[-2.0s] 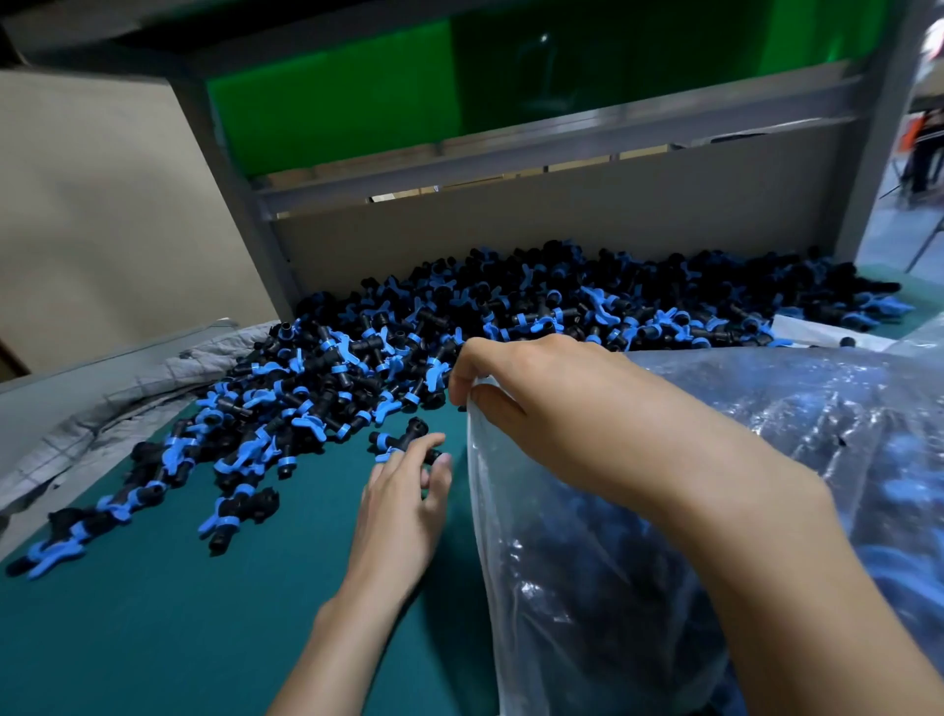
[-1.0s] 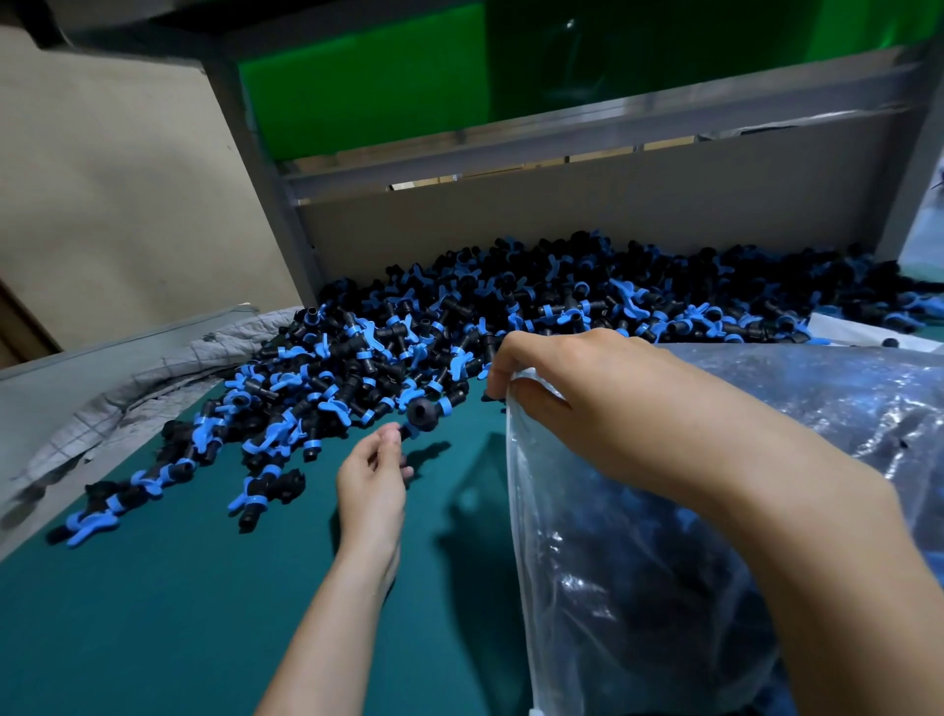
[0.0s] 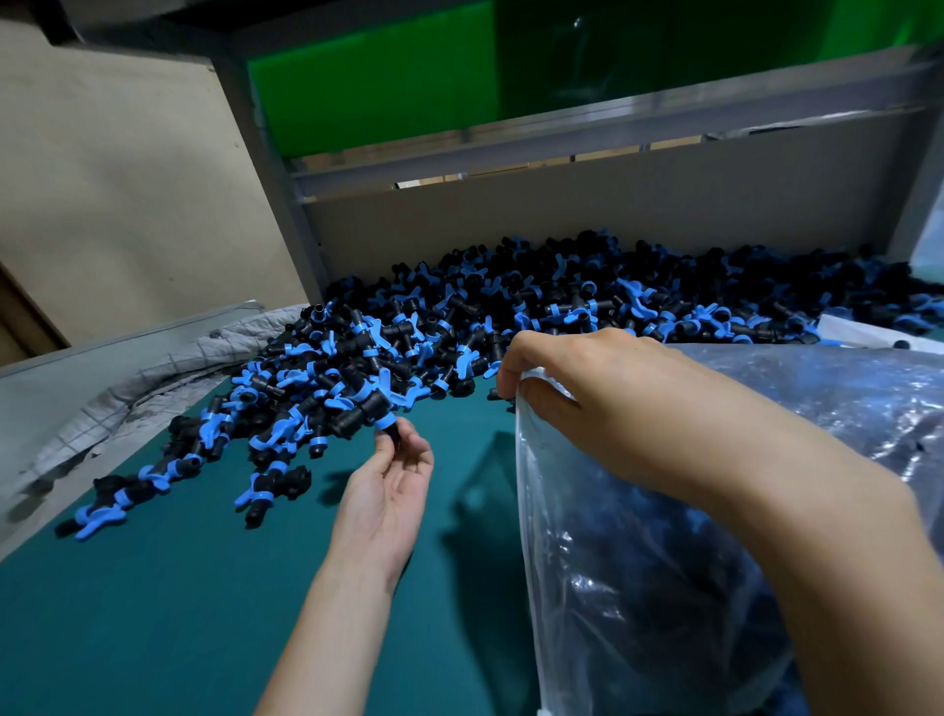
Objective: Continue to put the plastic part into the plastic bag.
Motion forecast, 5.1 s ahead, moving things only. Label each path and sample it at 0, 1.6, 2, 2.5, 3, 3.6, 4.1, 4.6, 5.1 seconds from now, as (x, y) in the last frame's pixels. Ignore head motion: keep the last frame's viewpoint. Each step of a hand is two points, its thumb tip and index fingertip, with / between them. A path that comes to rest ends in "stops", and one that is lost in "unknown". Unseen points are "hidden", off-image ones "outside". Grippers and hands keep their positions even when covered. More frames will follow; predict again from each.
black and blue plastic valve: hidden hidden (354, 406) (355, 407) (379, 449) (410, 441) (397, 456) (388, 411) (410, 405)
left hand: (397, 433)/(405, 416) (461, 430)/(475, 426) (387, 413)/(362, 401) (351, 426)/(356, 419) (364, 460)/(362, 465) (432, 450)/(421, 446) (404, 441)/(401, 444) (384, 440)/(400, 429) (398, 438)/(398, 427)
right hand: (523, 368)/(494, 378) (526, 366)/(494, 374) (524, 370)/(497, 383) (528, 366)/(501, 381) (527, 371)/(502, 386) (527, 374)/(505, 389) stops

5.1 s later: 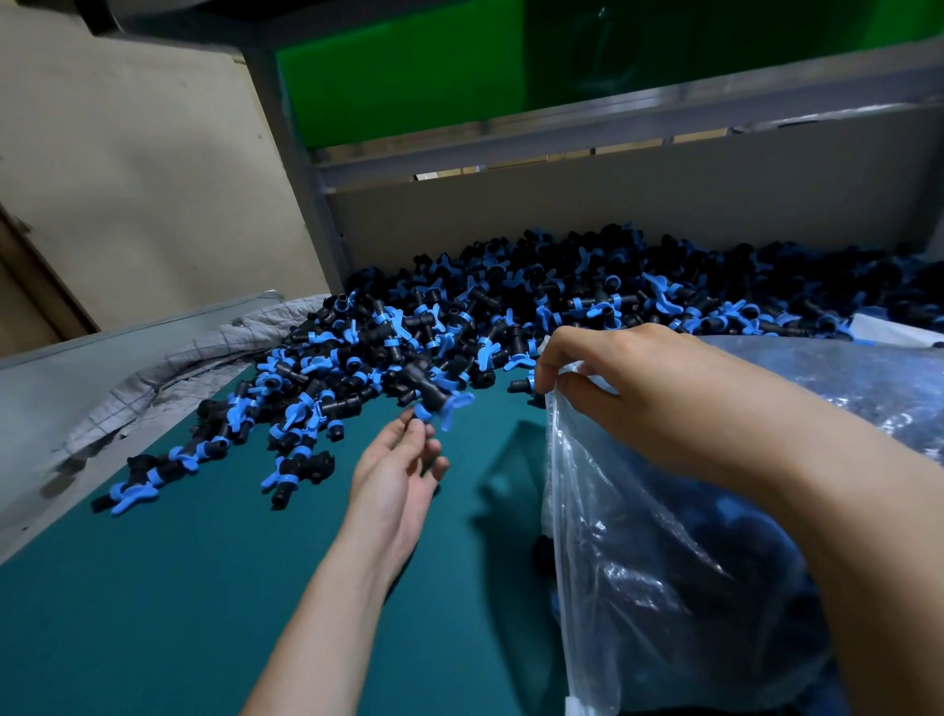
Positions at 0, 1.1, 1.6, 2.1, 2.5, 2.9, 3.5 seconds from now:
clear plastic zip bag: (740, 524) (740, 526) (756, 522) (771, 521) (775, 523) (764, 528) (755, 526)
black and blue plastic valve: (434, 394) (493, 407) hidden hidden hidden hidden hidden
black and blue plastic valve: (295, 472) (295, 472) (295, 472) (295, 472) (327, 452) (471, 457) (459, 447)
left hand: (422, 426)/(422, 415) (467, 421)/(482, 419) unknown
right hand: (563, 368)/(539, 381) (553, 361)/(532, 376) (549, 360)/(519, 365) (555, 360)/(526, 367) (558, 362)/(528, 373) (555, 364)/(528, 378) (554, 369)/(533, 384)

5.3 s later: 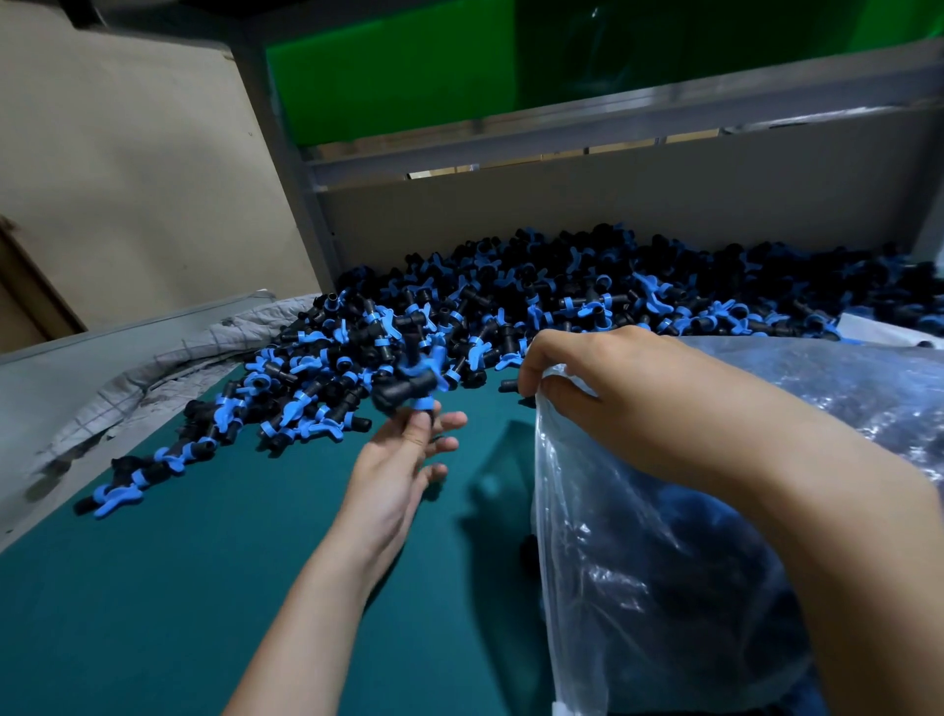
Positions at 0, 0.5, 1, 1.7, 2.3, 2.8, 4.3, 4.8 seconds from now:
clear plastic zip bag: (733, 524) (737, 526) (742, 521) (762, 528) (766, 529) (752, 522) (750, 522) (763, 510)
black and blue plastic valve: (326, 425) (326, 425) (326, 425) (336, 424) (465, 421) (468, 412) (511, 440) hidden
right hand: (545, 372)/(521, 383) (540, 370)/(514, 383) (540, 375)/(516, 387) (541, 376)/(514, 389) (548, 378)/(522, 394) (548, 379)/(526, 397) (545, 368)/(518, 381) (552, 343)/(516, 340)

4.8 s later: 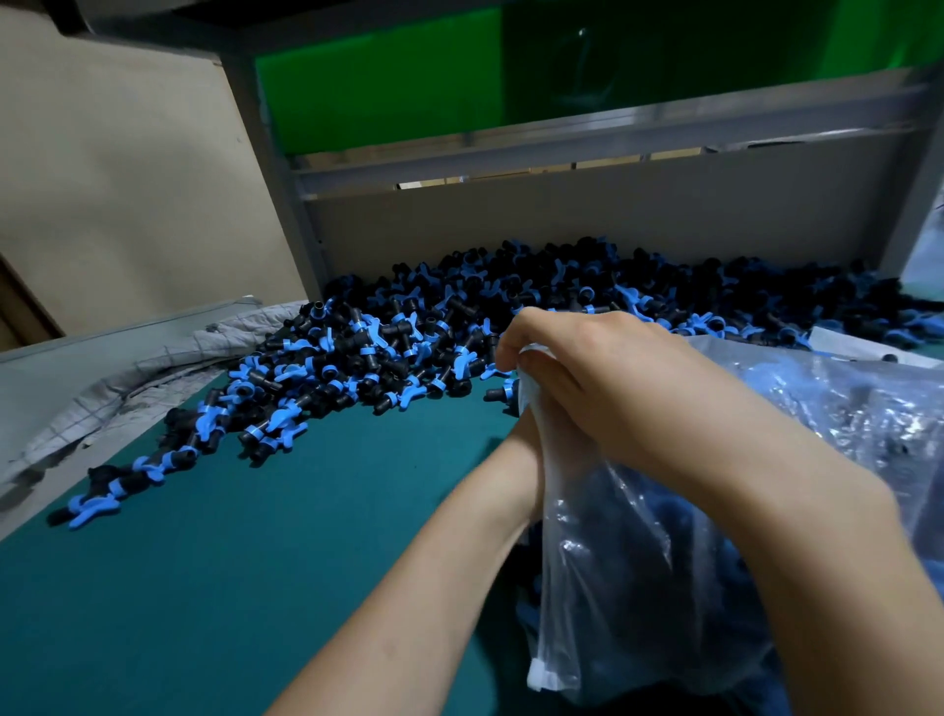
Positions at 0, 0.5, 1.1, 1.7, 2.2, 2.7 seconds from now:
clear plastic zip bag: (730, 517) (708, 521) stops
black and blue plastic valve: (407, 391) (407, 391) (407, 391) (412, 390) (355, 420) (347, 414)
left hand: (569, 434)/(599, 421) (509, 408)/(530, 421) (394, 402)/(357, 408) (385, 399)/(377, 415) (356, 444)/(376, 449) (368, 442)/(375, 441)
right hand: (530, 355)/(495, 352) (501, 322)/(511, 343) (473, 333)/(540, 217) (504, 280)/(513, 252) (502, 346)/(494, 352) (496, 346)/(488, 356)

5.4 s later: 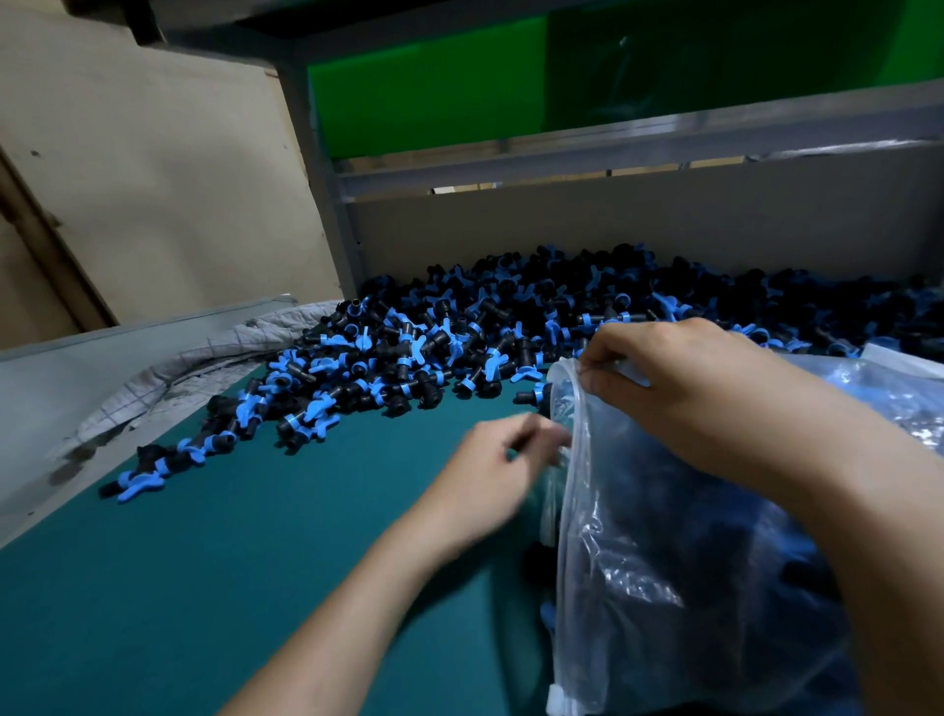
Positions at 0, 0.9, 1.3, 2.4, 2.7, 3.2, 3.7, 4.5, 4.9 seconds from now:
clear plastic zip bag: (740, 531) (733, 535) (737, 536) (727, 533) (723, 536) (716, 535) (710, 535) (758, 541) (765, 537)
black and blue plastic valve: hidden (504, 500) (504, 500) (504, 500) (504, 500) (504, 500) (504, 500) (504, 500) (491, 485)
black and blue plastic valve: hidden (384, 452) (366, 462) (399, 423) (395, 432) (400, 428) (413, 413) hidden hidden
left hand: (560, 437)/(576, 444) (409, 454)/(383, 427) (353, 473)/(328, 461) (407, 433)/(428, 433) (412, 444)/(423, 441) (410, 443)/(426, 440) (423, 432)/(439, 439) (687, 503)/(710, 495) (615, 471)/(645, 446)

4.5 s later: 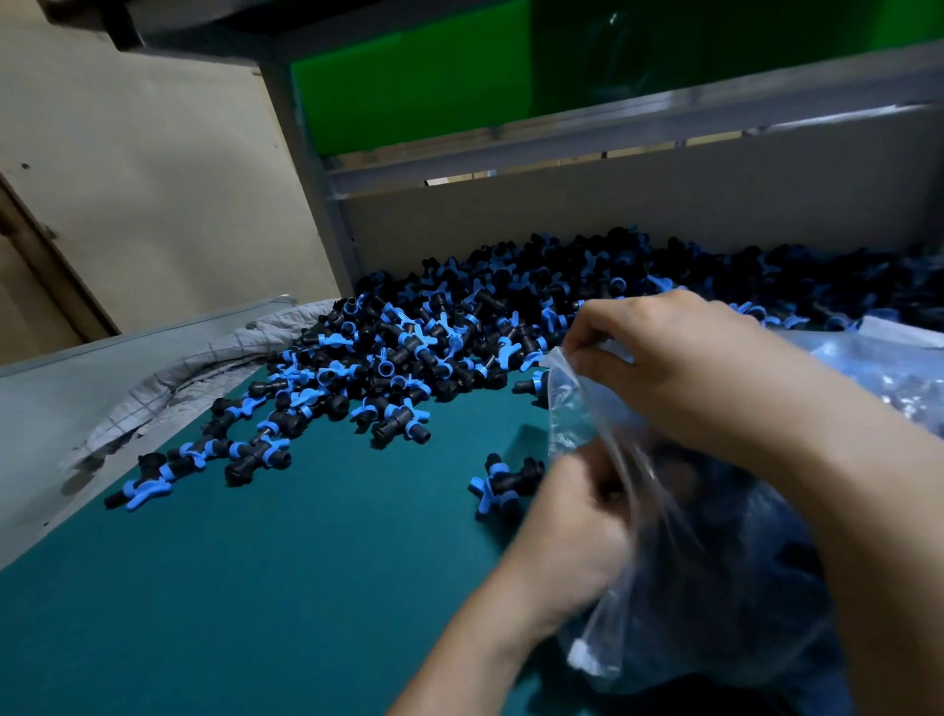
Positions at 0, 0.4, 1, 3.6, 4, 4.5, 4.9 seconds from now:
clear plastic zip bag: (752, 514) (759, 510) (744, 512) (773, 511) (753, 509) (753, 511) (742, 510)
black and blue plastic valve: (504, 486) (491, 472) (476, 455) hidden hidden hidden hidden
black and blue plastic valve: (400, 424) (400, 424) (400, 424) (400, 424) (400, 424) (397, 415) (435, 395)
left hand: (682, 481)/(704, 471) (611, 452)/(639, 426) (471, 468)/(475, 445) (581, 391)/(590, 428) (443, 432)/(414, 425) (411, 435)/(403, 434) (413, 427)/(419, 420)

